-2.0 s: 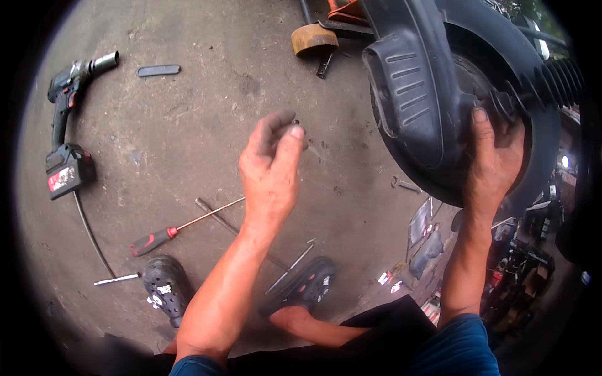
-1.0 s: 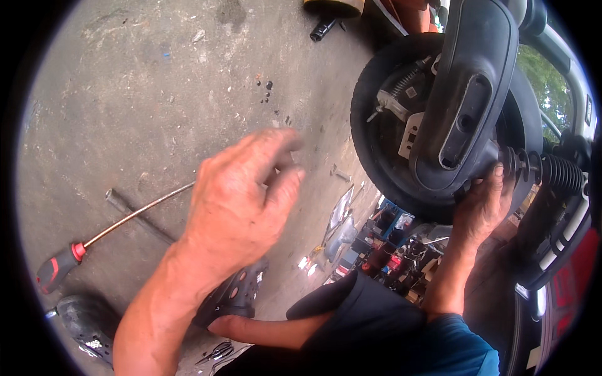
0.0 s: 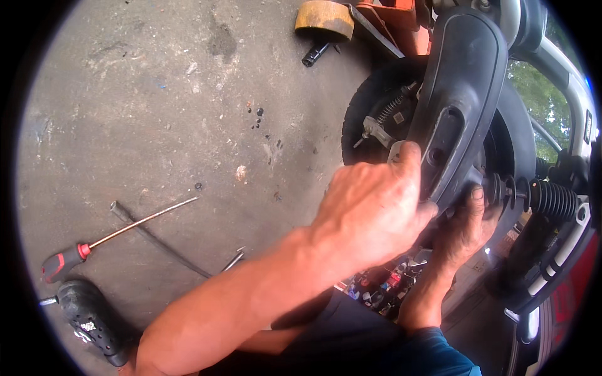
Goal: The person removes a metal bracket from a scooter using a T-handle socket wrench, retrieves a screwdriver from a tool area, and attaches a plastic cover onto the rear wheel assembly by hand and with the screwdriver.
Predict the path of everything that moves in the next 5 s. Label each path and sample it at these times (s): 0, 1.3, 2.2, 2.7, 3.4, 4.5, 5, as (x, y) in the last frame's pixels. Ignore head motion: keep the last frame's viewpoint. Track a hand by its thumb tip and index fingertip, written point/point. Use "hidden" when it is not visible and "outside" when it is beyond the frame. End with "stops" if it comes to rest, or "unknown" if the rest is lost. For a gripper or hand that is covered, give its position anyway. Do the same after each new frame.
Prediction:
gray plastic swingarm cover: (456, 118) (457, 126) (268, 117) (343, 112) (356, 100) (410, 138) (409, 89)
left hand: (430, 194)/(397, 141) (369, 229)/(371, 183) (265, 209)/(234, 127) (329, 93)/(353, 94) (369, 91)/(370, 71) (439, 150)/(404, 116) (425, 134)/(383, 70)
right hand: (482, 186)/(493, 171) (485, 193)/(498, 171) (495, 188)/(492, 172) (501, 194)/(490, 167) (493, 184)/(479, 165) (492, 185)/(484, 166) (496, 188)/(481, 167)

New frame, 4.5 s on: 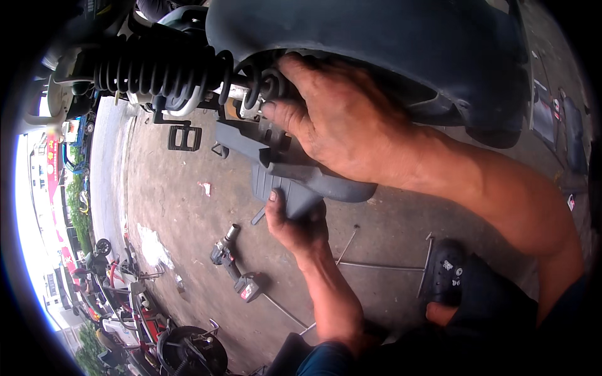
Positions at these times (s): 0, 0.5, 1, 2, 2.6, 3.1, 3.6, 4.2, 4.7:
gray plastic swingarm cover: (290, 177) (278, 162) (283, 173) (281, 189) (269, 190) (268, 192) (263, 193) (258, 185) (254, 178)
left hand: (273, 191)/(284, 175) (274, 189)/(278, 168) (267, 192)/(275, 167) (264, 205)/(276, 162) (258, 202)/(265, 170) (259, 205)/(264, 173) (249, 200)/(262, 166) unknown
right hand: (276, 112)/(288, 83) (273, 109)/(292, 83) (275, 113)/(286, 80) (265, 110)/(278, 73) (262, 129)/(253, 85) (257, 130)/(250, 89) (255, 131)/(248, 92) (260, 126)/(255, 91) (261, 125)/(257, 94)

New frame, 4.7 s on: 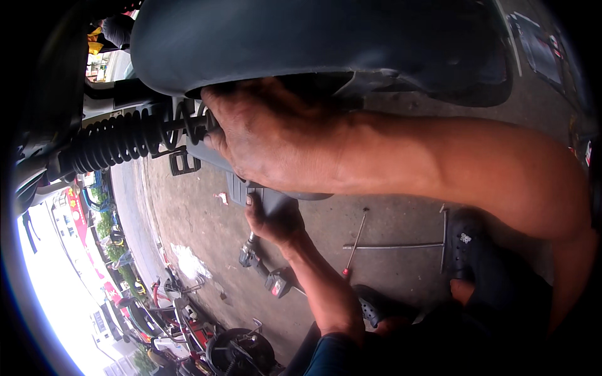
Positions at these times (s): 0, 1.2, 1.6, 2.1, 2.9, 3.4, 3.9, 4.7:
gray plastic swingarm cover: (249, 186) (264, 189) (259, 186) (255, 185) (262, 195) (258, 192) (257, 191) (256, 185)
left hand: (248, 201)/(254, 171) (257, 201)/(262, 171) (251, 197)/(257, 169) (247, 199)/(252, 170) (259, 213)/(260, 182) (261, 209)/(261, 180) (262, 213)/(262, 178) (272, 202)/(277, 171)
right hand: (214, 154)/(208, 122) (223, 157)/(219, 134) (222, 157)/(219, 134) (219, 160)/(215, 141) (219, 155)/(218, 140) (221, 161)/(221, 149) (317, 183)/(315, 175) (344, 163)/(342, 175)

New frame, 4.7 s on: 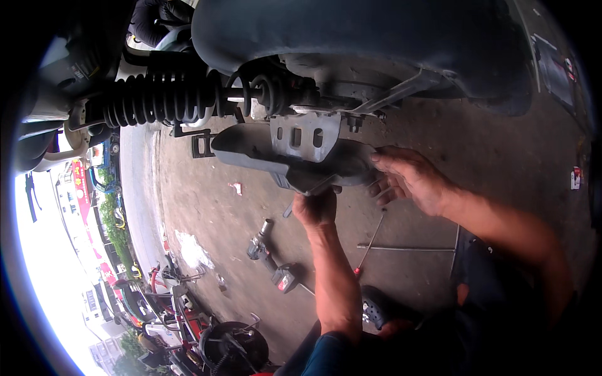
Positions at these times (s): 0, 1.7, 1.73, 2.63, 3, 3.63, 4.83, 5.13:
gray plastic swingarm cover: (293, 167) (298, 158) (299, 159) (305, 139) (303, 139) (301, 130) stops
left hand: (299, 190)/(306, 160) (285, 178)/(299, 160) (285, 178)/(300, 160) (251, 165)/(266, 151) (264, 154)/(278, 138) (236, 222)/(244, 204) (342, 205)/(327, 199) (407, 221)/(392, 214)
right hand: (380, 155)/(374, 168) (361, 184)/(368, 157) (360, 184)/(369, 161) (363, 169)/(379, 150) (364, 169)/(380, 151) (298, 204)/(280, 114) (238, 51)/(258, 52) (219, 75)/(248, 66)

